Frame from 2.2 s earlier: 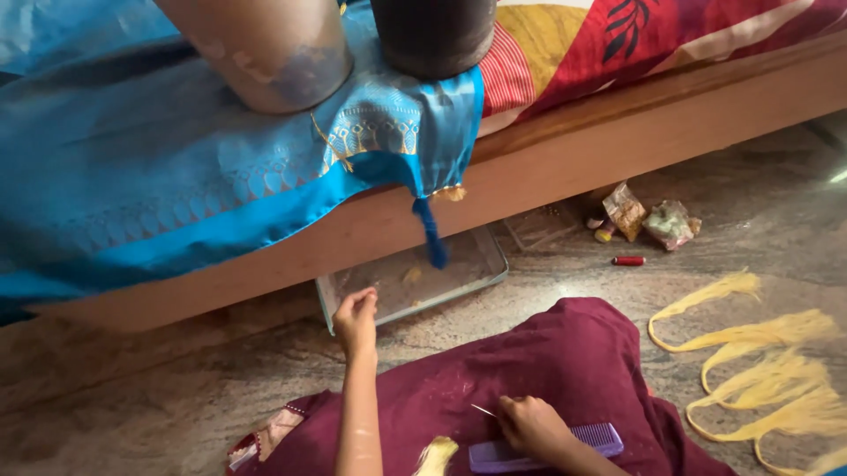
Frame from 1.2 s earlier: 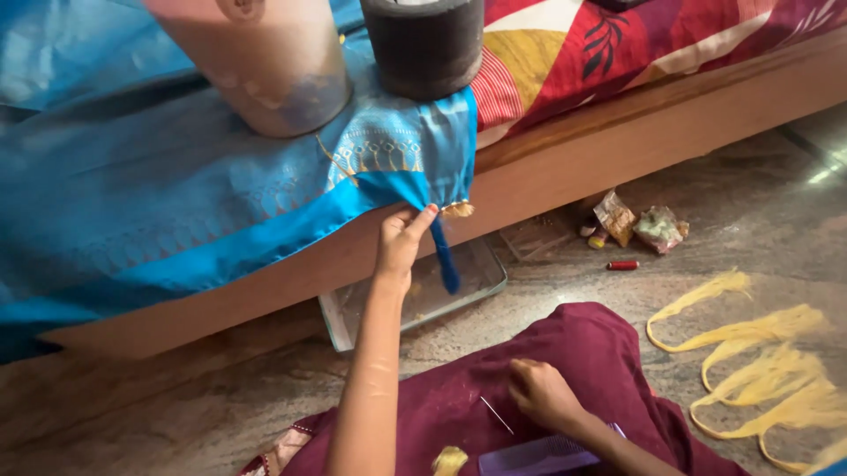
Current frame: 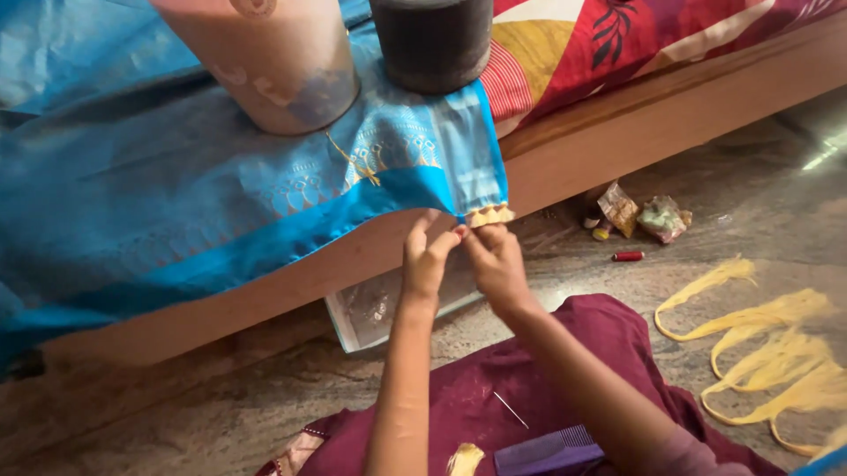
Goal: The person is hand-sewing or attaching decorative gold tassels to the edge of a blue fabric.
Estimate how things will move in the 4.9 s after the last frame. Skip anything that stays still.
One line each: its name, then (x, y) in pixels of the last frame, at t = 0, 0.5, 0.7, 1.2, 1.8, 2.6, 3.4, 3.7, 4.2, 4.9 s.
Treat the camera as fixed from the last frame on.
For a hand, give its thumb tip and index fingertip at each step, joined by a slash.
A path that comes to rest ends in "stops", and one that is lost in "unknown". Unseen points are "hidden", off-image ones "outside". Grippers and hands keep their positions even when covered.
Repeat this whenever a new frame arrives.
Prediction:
purple comb: (564, 450) (564, 450) (572, 441) (575, 406) (579, 445) (579, 445) (590, 420) (582, 254) (572, 257) (562, 260)
blue thread tassel: (462, 233) (461, 268) (456, 262) (454, 251) (462, 265) (463, 267) (460, 269) (465, 261) (456, 268) (463, 259)
left hand: (455, 231)/(452, 210) (458, 214)/(466, 221) (452, 213)/(461, 215) (450, 220)/(460, 223) (457, 233)/(457, 223) (451, 210)/(457, 210) (450, 208)/(456, 211) (450, 210)/(459, 214) (449, 214)/(456, 219) (454, 216)/(457, 233)
right hand: (460, 230)/(454, 237) (483, 290)/(486, 256) (545, 459)/(555, 441) (549, 411)/(560, 393) (449, 214)/(443, 221) (510, 399)/(498, 394) (580, 435)/(582, 424) (538, 254)/(516, 251) (532, 251)/(516, 243) (501, 236)/(483, 237)

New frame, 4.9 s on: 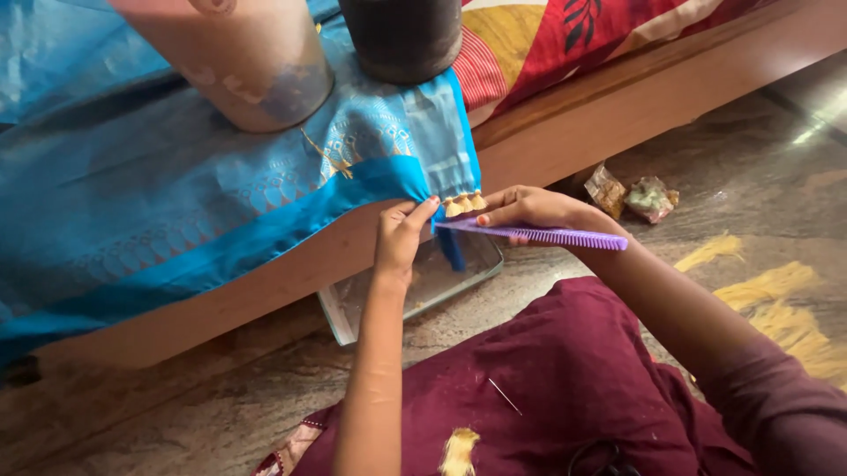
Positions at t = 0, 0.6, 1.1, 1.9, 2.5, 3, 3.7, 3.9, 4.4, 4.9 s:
purple comb: (532, 234) (571, 368) (545, 364) stops
blue thread tassel: (449, 242) (445, 254) (447, 267) (446, 260) (459, 261) (455, 274) (449, 263) (444, 275) (442, 258) (436, 253)
small bunch of gold threads: (328, 156) (328, 156) (328, 156) (328, 156) (339, 148) (342, 151) (346, 153) (347, 154) (326, 146) (326, 146)
left hand: (435, 199)/(439, 216) (440, 212)/(451, 217) (438, 218)/(442, 215) (443, 215)/(445, 223) (449, 224)/(441, 229) (445, 224)/(442, 217) (438, 222)/(439, 220) (436, 222)/(438, 220) (436, 210)/(435, 212) (427, 204)/(426, 204)
right hand: (482, 216)/(465, 219) (549, 335)/(546, 333) (433, 203)/(426, 212) (440, 241)/(430, 226) (372, 160)/(370, 160) (375, 159)/(369, 153) (382, 178)/(380, 167) (384, 179)/(382, 179) (444, 258)/(443, 250) (616, 338)/(620, 317)

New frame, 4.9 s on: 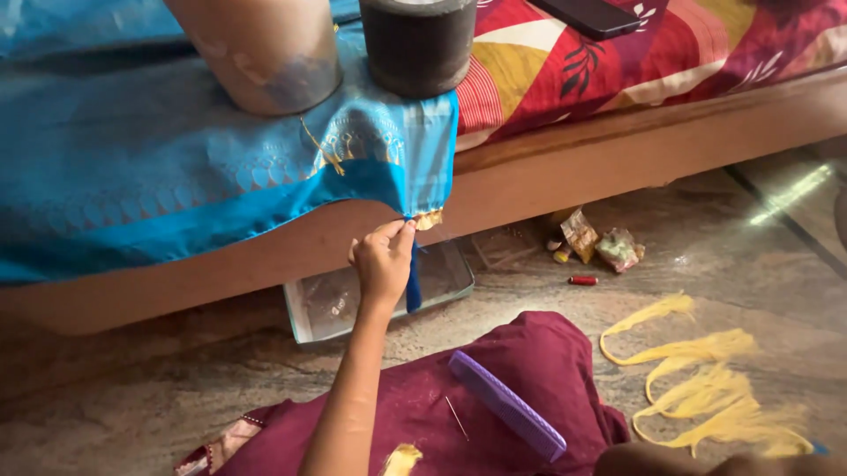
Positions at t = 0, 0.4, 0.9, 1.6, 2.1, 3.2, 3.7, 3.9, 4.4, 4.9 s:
single gold thread strand: hidden hidden hidden hidden hidden hidden hidden hidden (661, 430) (409, 229)
right hand: (604, 418)/(610, 396) (533, 314)/(534, 310) (548, 386)/(544, 386) outside (732, 429)/outside unknown

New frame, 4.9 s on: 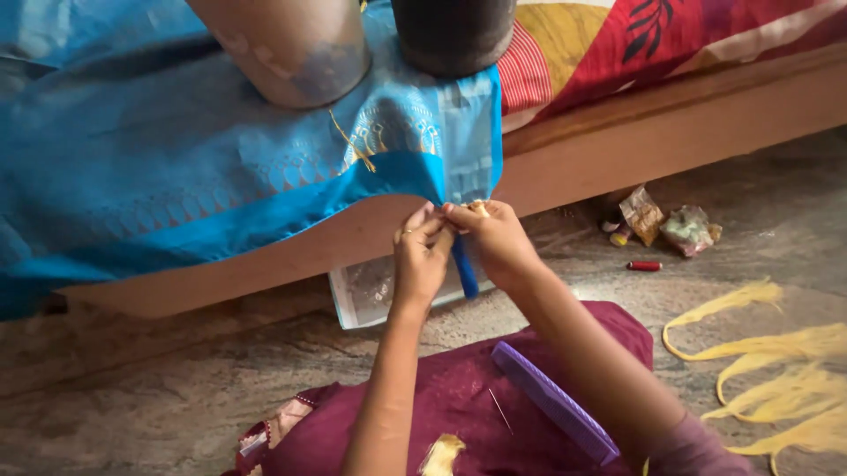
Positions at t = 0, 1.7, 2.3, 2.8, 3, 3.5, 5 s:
single gold thread strand: (446, 214) (434, 208) (464, 212) (470, 196) (440, 208) (442, 212) (447, 218)
left hand: (450, 225)/(452, 219) (460, 212)/(457, 213) (460, 214)/(470, 217) (462, 213)/(466, 217) (460, 216)/(463, 222) (451, 223)/(451, 218) (443, 225)/(447, 222)

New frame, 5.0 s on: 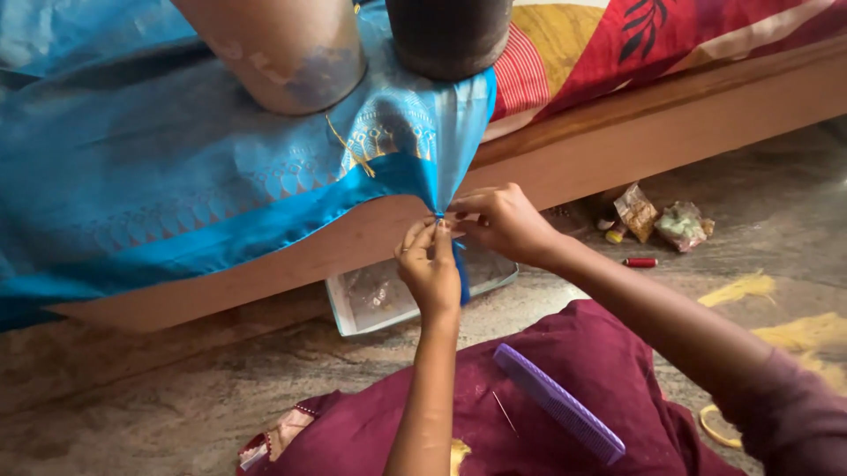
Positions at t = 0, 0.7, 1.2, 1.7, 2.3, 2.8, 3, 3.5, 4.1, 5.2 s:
blue thread tassel: (461, 268) (455, 255) (469, 277) (485, 273) (480, 266) (477, 268) (476, 268) (468, 274) (469, 263) (451, 222)
single gold thread strand: (447, 219) (446, 221) (451, 219) (471, 215) (476, 237) (476, 235) (466, 225) (472, 238) (452, 214) (446, 211)
left hand: (443, 226)/(447, 223) (445, 226)/(455, 228) (453, 226)/(452, 226) (472, 222)/(468, 222) (465, 221)/(474, 224) (464, 221)/(470, 222) (462, 220)/(468, 222) (455, 222)/(462, 226) (452, 218)/(457, 221) (451, 223)/(448, 216)
right hand: (459, 223)/(448, 210) (487, 215)/(487, 201) (462, 214)/(465, 184) (481, 210)/(476, 174) (513, 283)/(501, 268) (548, 196)/(544, 193) (492, 267)/(480, 255) (577, 236)/(582, 230) (457, 226)/(455, 221) (450, 213)/(441, 204)

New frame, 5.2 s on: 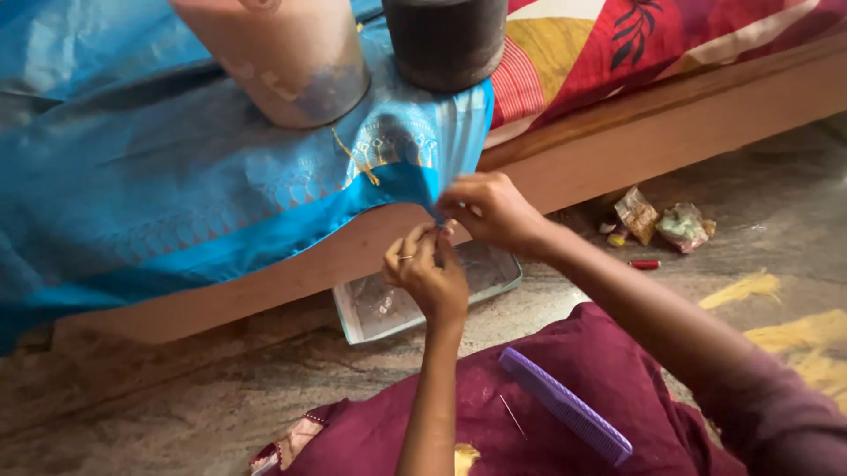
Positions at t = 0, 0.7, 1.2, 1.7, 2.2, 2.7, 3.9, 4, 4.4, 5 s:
blue thread tassel: (447, 233) (468, 281) (457, 269) (466, 269) (466, 264) (473, 264) (465, 257) (466, 261) (469, 269) (463, 263)
single gold thread strand: (442, 222) (453, 229) (454, 227) (454, 221) (459, 223) (460, 219) (441, 224) stops
left hand: (447, 234)/(445, 227) (451, 232)/(449, 231) (448, 226)/(454, 231) (453, 225)/(451, 226) (464, 226)/(452, 227) (452, 216)/(452, 217) (444, 218)/(447, 219) (441, 219)/(447, 223) (443, 222)/(451, 224) (437, 219)/(435, 226)
right hand: (446, 225)/(436, 216) (469, 237)/(465, 226) (475, 233)/(468, 225) (467, 215)/(462, 217) (464, 209)/(459, 212) (472, 211)/(467, 216) (458, 227)/(457, 209) (460, 226)/(460, 214) (457, 230)/(461, 219) (468, 222)/(466, 221)

